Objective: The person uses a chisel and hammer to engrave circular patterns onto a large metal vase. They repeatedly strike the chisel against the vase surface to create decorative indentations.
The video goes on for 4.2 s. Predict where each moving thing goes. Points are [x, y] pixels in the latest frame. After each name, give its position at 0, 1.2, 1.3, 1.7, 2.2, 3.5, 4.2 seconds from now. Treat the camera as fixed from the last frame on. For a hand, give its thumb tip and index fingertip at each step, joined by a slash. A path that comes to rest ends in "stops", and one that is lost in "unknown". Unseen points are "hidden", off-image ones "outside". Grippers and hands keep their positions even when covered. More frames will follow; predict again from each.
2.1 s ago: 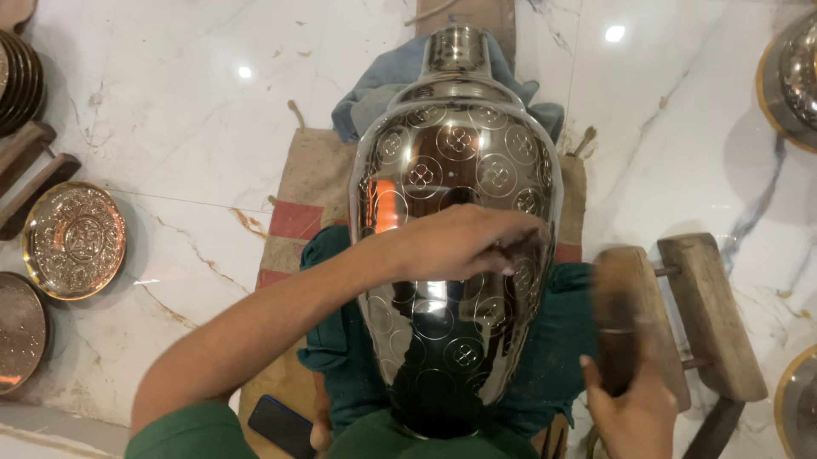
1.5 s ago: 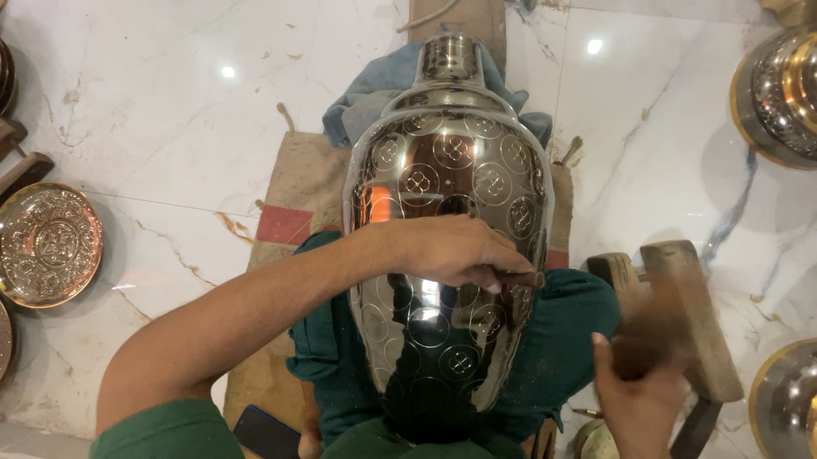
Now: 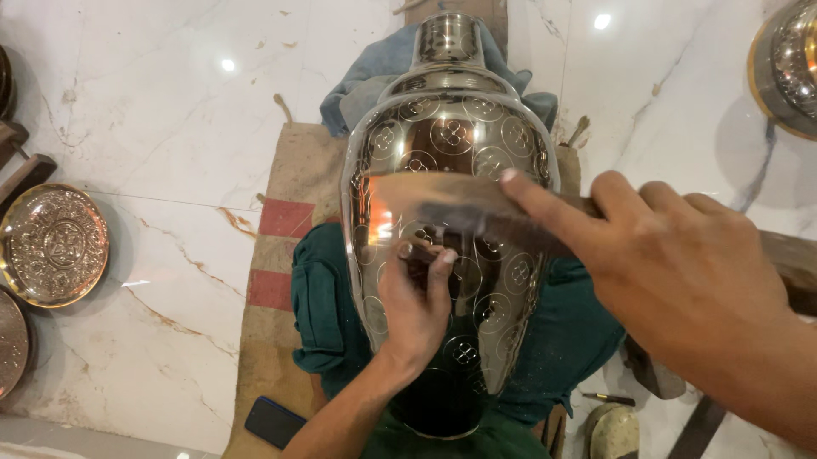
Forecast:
wooden mallet stick: [562, 219] [598, 243] [681, 245] [706, 326] [604, 289] [494, 276] [570, 248]
small metal chisel: [419, 252] [484, 239] [508, 238] [522, 254] [510, 250] hidden [431, 278]
left hand: [447, 256]/[429, 251] [492, 256]/[497, 231] [496, 263]/[507, 228] [504, 273]/[528, 243] [491, 276]/[524, 238] [441, 293]/[446, 284] [458, 267]/[442, 249]
right hand: [610, 245]/[528, 192] [637, 270]/[656, 190] [638, 288]/[658, 220] [625, 314]/[659, 297] [598, 325]/[624, 269] [578, 287]/[491, 242] [618, 266]/[534, 205]

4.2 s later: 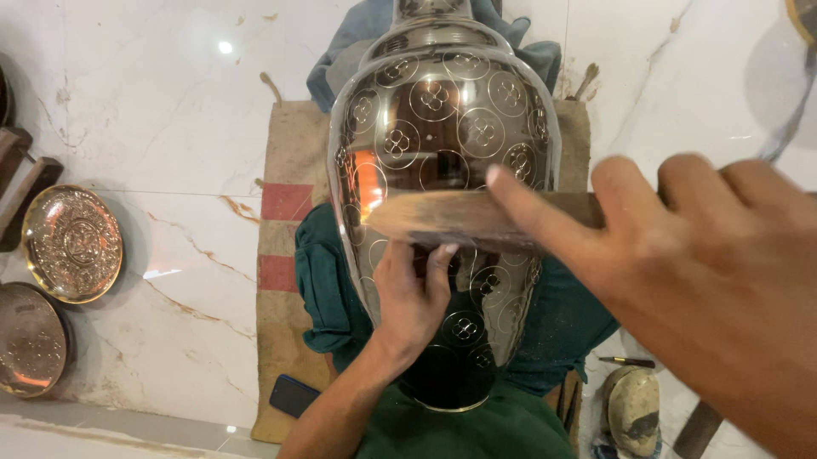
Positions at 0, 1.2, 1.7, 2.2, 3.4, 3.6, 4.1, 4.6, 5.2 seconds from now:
wooden mallet stick: [555, 219] [682, 355] [588, 302] [622, 260] [496, 266] [532, 225] [537, 231] [551, 203] [613, 211]
small metal chisel: [420, 258] [524, 277] [507, 224] [501, 224] [408, 279] [395, 249] [417, 267] [435, 238] [474, 215]
left hand: [448, 243]/[429, 226] [496, 287]/[538, 271] [491, 255]/[523, 215] [485, 247]/[516, 215] [421, 266]/[411, 248] [427, 246]/[406, 237] [431, 244]/[421, 236] [463, 232]/[444, 232] [484, 239]/[486, 205]
right hand: [609, 235]/[513, 175] [590, 342]/[631, 337] [571, 333]/[618, 280] [614, 289]/[660, 237] [542, 260]/[445, 232] [596, 253]/[511, 187] [584, 245]/[490, 170] [646, 231]/[557, 169] [649, 256]/[643, 172]

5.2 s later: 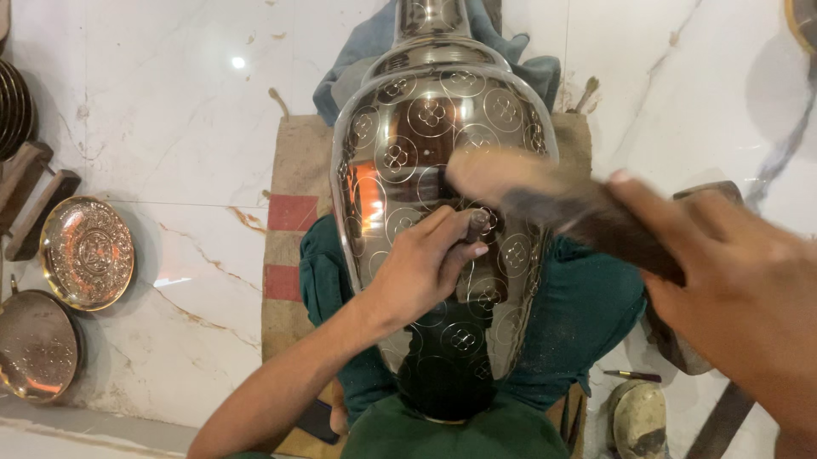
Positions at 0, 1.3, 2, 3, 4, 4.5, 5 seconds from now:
wooden mallet stick: [606, 223] [609, 328] [574, 348] [415, 345] [576, 342] [623, 340] [610, 273]
small metal chisel: [470, 227] [371, 200] [467, 297] [396, 322] [482, 292] [473, 294] [433, 269]
left hand: [480, 250]/[481, 217] [410, 227]/[405, 187] [451, 321]/[482, 291] [419, 305]/[408, 292] [456, 313]/[502, 287] [454, 318]/[489, 291] [433, 294]/[434, 260]
right hand: [643, 268]/[634, 186] [570, 353]/[622, 319] [580, 383]/[603, 322] [470, 355]/[386, 303] [571, 375]/[620, 322] [589, 355]/[665, 335] [606, 328]/[624, 234]

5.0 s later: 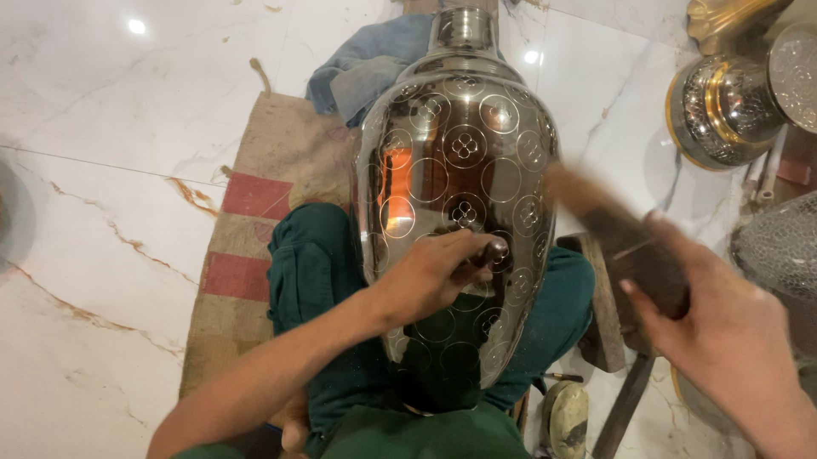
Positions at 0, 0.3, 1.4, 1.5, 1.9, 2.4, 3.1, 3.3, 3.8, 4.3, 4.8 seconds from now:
wooden mallet stick: [645, 261] [718, 190] [600, 247] [593, 235] [577, 255] [621, 241] [607, 322] [598, 326] [668, 315] [677, 316] [558, 323]
small metal chisel: [490, 251] [453, 250] [433, 267] [432, 265] [439, 281] [480, 246] [530, 280] [526, 279] [519, 276] [503, 286] [428, 313]
left hand: [484, 276]/[495, 242] [468, 270]/[462, 247] [460, 268]/[438, 252] [461, 267]/[439, 252] [467, 268]/[451, 258] [489, 267]/[489, 239] [509, 301]/[540, 275] [502, 296]/[536, 268] [496, 298]/[530, 265] [482, 304]/[508, 271] [447, 294]/[444, 284]
right hand: [637, 307]/[661, 231] [628, 285]/[645, 226] [632, 265]/[563, 205] [607, 257]/[540, 200] [622, 272]/[533, 210] [635, 295]/[623, 217] [596, 343]/[633, 306] [593, 352]/[630, 309] [604, 335]/[657, 301] [601, 350]/[649, 303] [578, 326]/[501, 285]

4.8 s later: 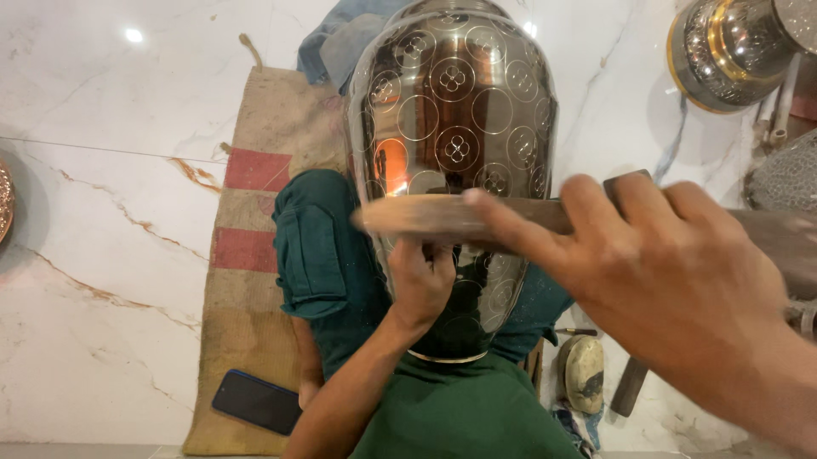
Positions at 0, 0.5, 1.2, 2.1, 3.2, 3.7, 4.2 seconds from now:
wooden mallet stick: [549, 223] [569, 212] [591, 208] [609, 234] [582, 275] [652, 257] [627, 192]
small metal chisel: [428, 251] [434, 218] [446, 223] [502, 220] [512, 192] [521, 216] [481, 189]
left hand: [445, 233]/[441, 220] [452, 223]/[438, 207] [467, 218]/[455, 208] [491, 236]/[510, 201] [495, 219]/[523, 179] [500, 235]/[535, 207] [478, 216]/[487, 180]
right hand: [571, 226]/[490, 190] [611, 231]/[553, 179] [612, 222]/[543, 162] [638, 257]/[636, 203] [563, 303]/[601, 255] [612, 269]/[651, 254] [632, 240]/[639, 157]

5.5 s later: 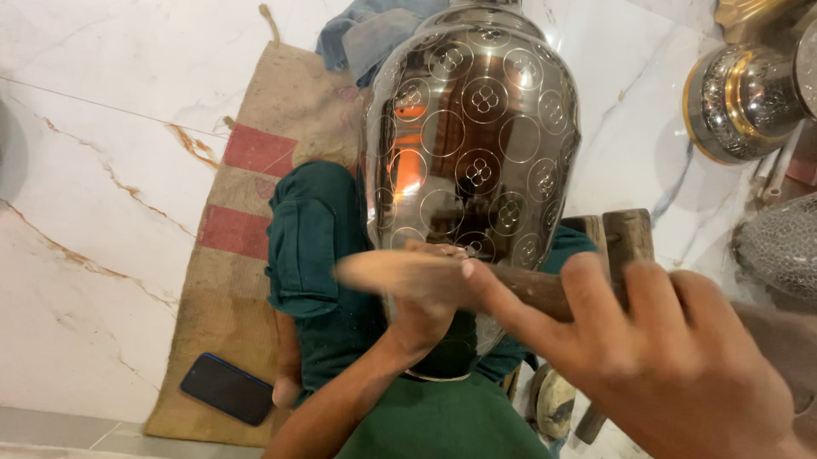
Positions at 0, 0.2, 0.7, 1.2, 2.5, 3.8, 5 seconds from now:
wooden mallet stick: [536, 291] [555, 241] [545, 198] [617, 225] [654, 316] [651, 323] [565, 263]
small metal chisel: [434, 256] [425, 261] [442, 247] [468, 233] [538, 256] [540, 263] [302, 136]
left hand: [449, 266]/[451, 254] [461, 251]/[448, 237] [471, 243]/[451, 231] [486, 236]/[478, 226] [518, 273]/[545, 252] [520, 275]/[557, 260] [323, 121]/[315, 121]
right hand: [584, 298]/[504, 269] [605, 267]/[560, 204] [610, 248]/[589, 155] [647, 244]/[590, 191] [598, 323]/[640, 306] [608, 319]/[652, 307] [533, 266]/[564, 247]

